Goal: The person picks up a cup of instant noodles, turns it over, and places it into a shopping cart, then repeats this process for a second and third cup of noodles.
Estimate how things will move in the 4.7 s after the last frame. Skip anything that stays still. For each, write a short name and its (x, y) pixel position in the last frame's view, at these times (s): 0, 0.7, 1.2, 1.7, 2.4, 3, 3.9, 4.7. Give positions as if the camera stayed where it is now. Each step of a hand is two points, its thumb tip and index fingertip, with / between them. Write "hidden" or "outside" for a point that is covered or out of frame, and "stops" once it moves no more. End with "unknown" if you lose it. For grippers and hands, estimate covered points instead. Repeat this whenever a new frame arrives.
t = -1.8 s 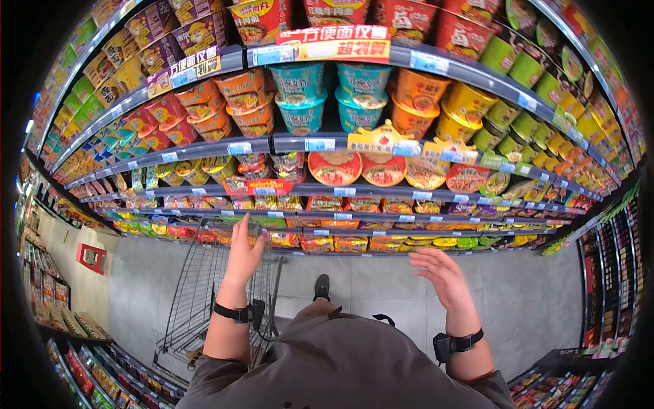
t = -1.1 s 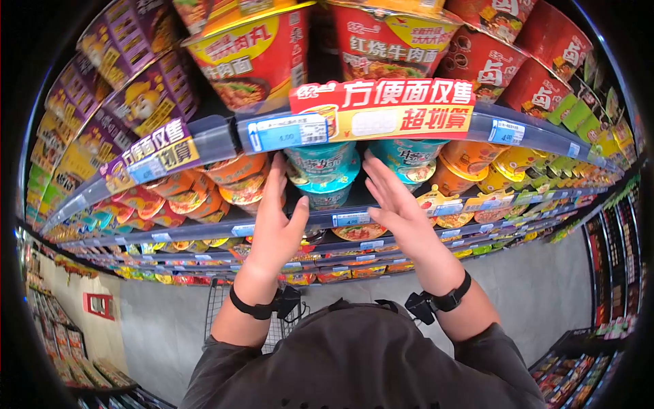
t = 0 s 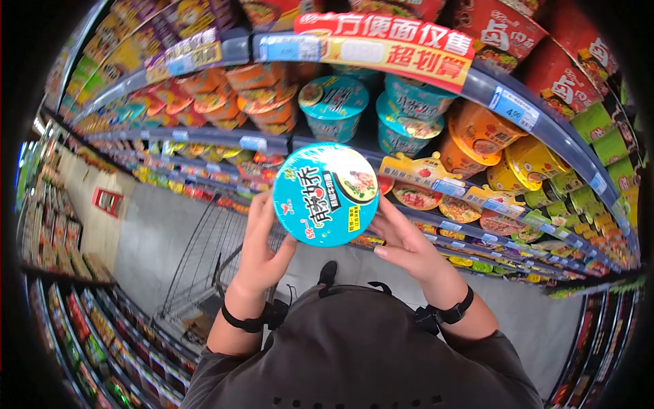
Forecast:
teal instant noodle cup: (326, 196) (281, 327) (204, 359) (194, 347) (239, 302) (251, 300) stops
left hand: (292, 235)/(288, 193) (267, 352)/(261, 326) (208, 381)/(196, 362) (198, 364)/(186, 347) (233, 309)/(237, 311) (250, 307)/(255, 306) (195, 342)/(195, 336) (216, 338)/(217, 330)
right hand: (376, 252)/(370, 191) (320, 342)/(299, 317) (225, 363)/(219, 347) (204, 346)/(205, 330) (245, 296)/(248, 293) (255, 295)/(259, 292) (232, 291)/(231, 290) (299, 308)/(294, 305)

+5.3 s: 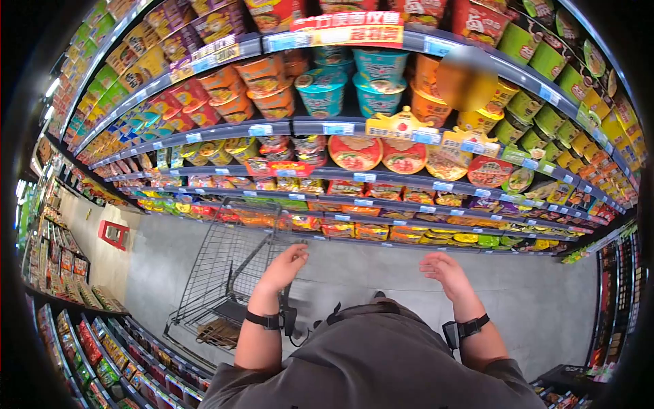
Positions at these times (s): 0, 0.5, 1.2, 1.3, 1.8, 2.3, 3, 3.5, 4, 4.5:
teal instant noodle cup: (380, 66) (380, 66) (380, 66) (380, 66) (381, 77) (378, 76) (403, 120) (405, 214) (334, 258) (227, 324)
left hand: (305, 258)/(306, 248) (357, 246)/(355, 233) (343, 127)/(343, 105) (343, 109)/(343, 86) (349, 77)/(347, 60) (355, 85)/(352, 60) (374, 152)/(364, 120) (396, 249)/(383, 210) (324, 295)/(308, 264) (228, 358)/(209, 337)
right hand: (433, 262)/(426, 257) (471, 243)/(463, 238) (446, 158)/(436, 131) (439, 142)/(431, 113) (415, 96)/(417, 68) (407, 100)/(410, 70) (461, 163)/(443, 122) (451, 236)/(427, 210) (389, 261)/(362, 248) (266, 316)/(249, 304)

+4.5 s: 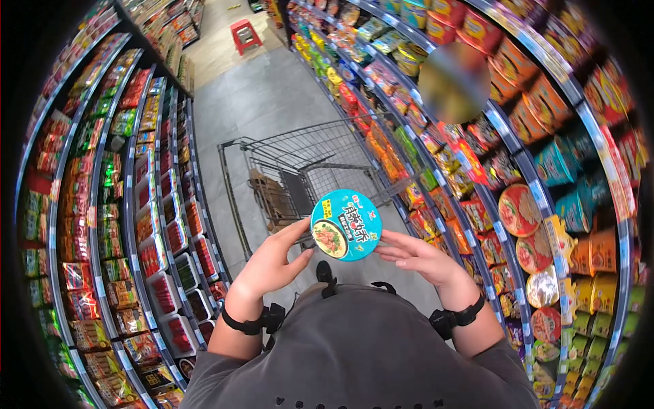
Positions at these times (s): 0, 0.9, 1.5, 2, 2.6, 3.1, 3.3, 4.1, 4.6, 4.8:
teal instant noodle cup: (345, 225) (288, 205) (316, 206) (326, 214) (324, 204) stops
left hand: (310, 255)/(313, 217) (261, 211)/(263, 195) (300, 205)/(299, 206) (316, 208)/(311, 212) (308, 197)/(307, 198) (268, 208)/(269, 201) (260, 224)/(262, 215) (295, 220)/(301, 211) (426, 248)/(431, 237) (467, 275)/(471, 265)
right hand: (398, 264)/(381, 231) (310, 205)/(308, 195) (329, 187)/(326, 191) (335, 196)/(335, 199) (336, 188)/(337, 190) (349, 190)/(344, 190) (367, 208)/(361, 206) (408, 244)/(403, 239) (480, 324)/(478, 316) (491, 349)/(491, 341)

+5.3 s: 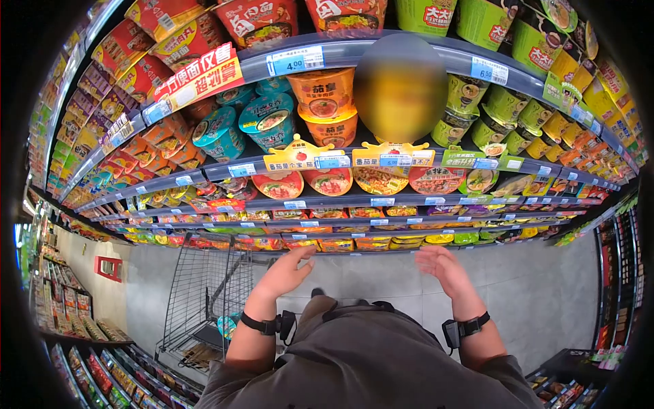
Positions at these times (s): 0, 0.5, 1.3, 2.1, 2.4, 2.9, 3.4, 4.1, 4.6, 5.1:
orange tomato beef noodle cup: (323, 95) (323, 95) (325, 107) (319, 137) (329, 213) (307, 285) (214, 346) (195, 370) (206, 349) (221, 334)
left hand: (311, 265)/(314, 247) (280, 184)/(284, 162) (293, 115)/(293, 96) (285, 196)/(274, 151) (292, 260)/(284, 219) (285, 316)/(274, 281) (207, 372)/(194, 353) (186, 388)/(182, 378) (196, 361)/(198, 356) (211, 342)/(213, 341)
right hand: (433, 256)/(424, 249) (404, 196)/(392, 170) (355, 126)/(358, 84) (381, 205)/(374, 143) (389, 266)/(377, 213) (347, 310)/(335, 278) (232, 358)/(227, 340) (192, 374)/(196, 363) (194, 341)/(197, 338) (207, 323)/(212, 323)

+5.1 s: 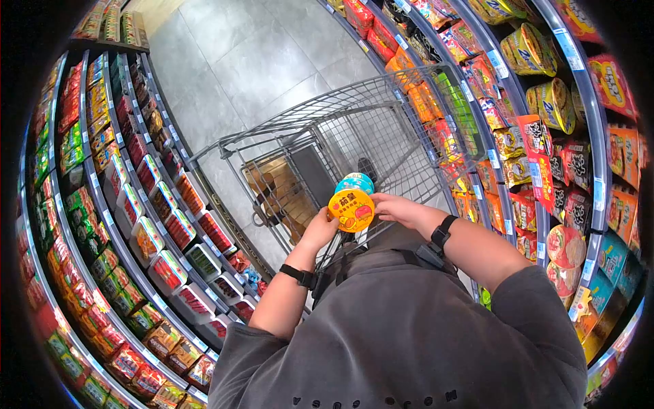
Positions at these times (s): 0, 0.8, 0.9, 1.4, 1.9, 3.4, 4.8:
left hand: (338, 220)/(329, 207) (321, 226)/(315, 209) (311, 235)/(309, 218) (268, 285)/(265, 271) (312, 285)/(314, 271) (529, 353)/(537, 348) (581, 350)/(594, 346)
right hand: (373, 210)/(364, 200) (375, 211)/(369, 201) (374, 219)/(366, 208) (390, 278)/(379, 264) (450, 314)/(445, 300) (498, 373)/(502, 366) (568, 369)/(582, 362)

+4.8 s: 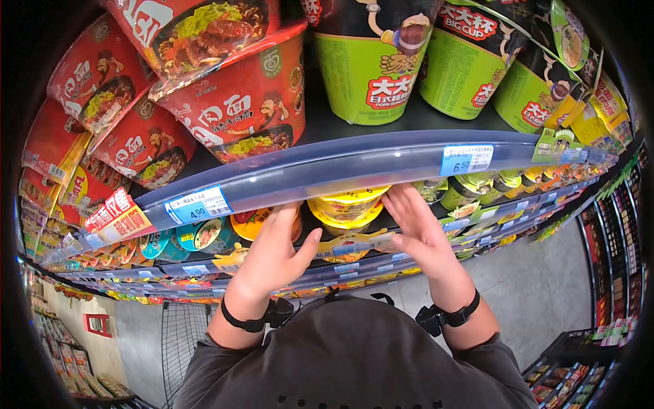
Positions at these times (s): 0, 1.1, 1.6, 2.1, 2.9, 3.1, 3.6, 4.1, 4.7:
yellow tomato egg noodle cup: (347, 201) (352, 363) outside outside (177, 407) (170, 387) (202, 361) (226, 360) (220, 358)
left hand: (310, 232)/(300, 184) (328, 400)/(314, 374) outside outside outside (174, 401)/(165, 391) (198, 367)/(200, 365) (226, 365)/(231, 367) (216, 364)/(222, 361)
right hand: (393, 240)/(395, 173) (400, 390)/(386, 353) outside/(274, 397) outside (184, 407)/(180, 395) (171, 385)/(172, 376) (199, 355)/(203, 354) (217, 357)/(223, 355) (214, 352)/(219, 352)

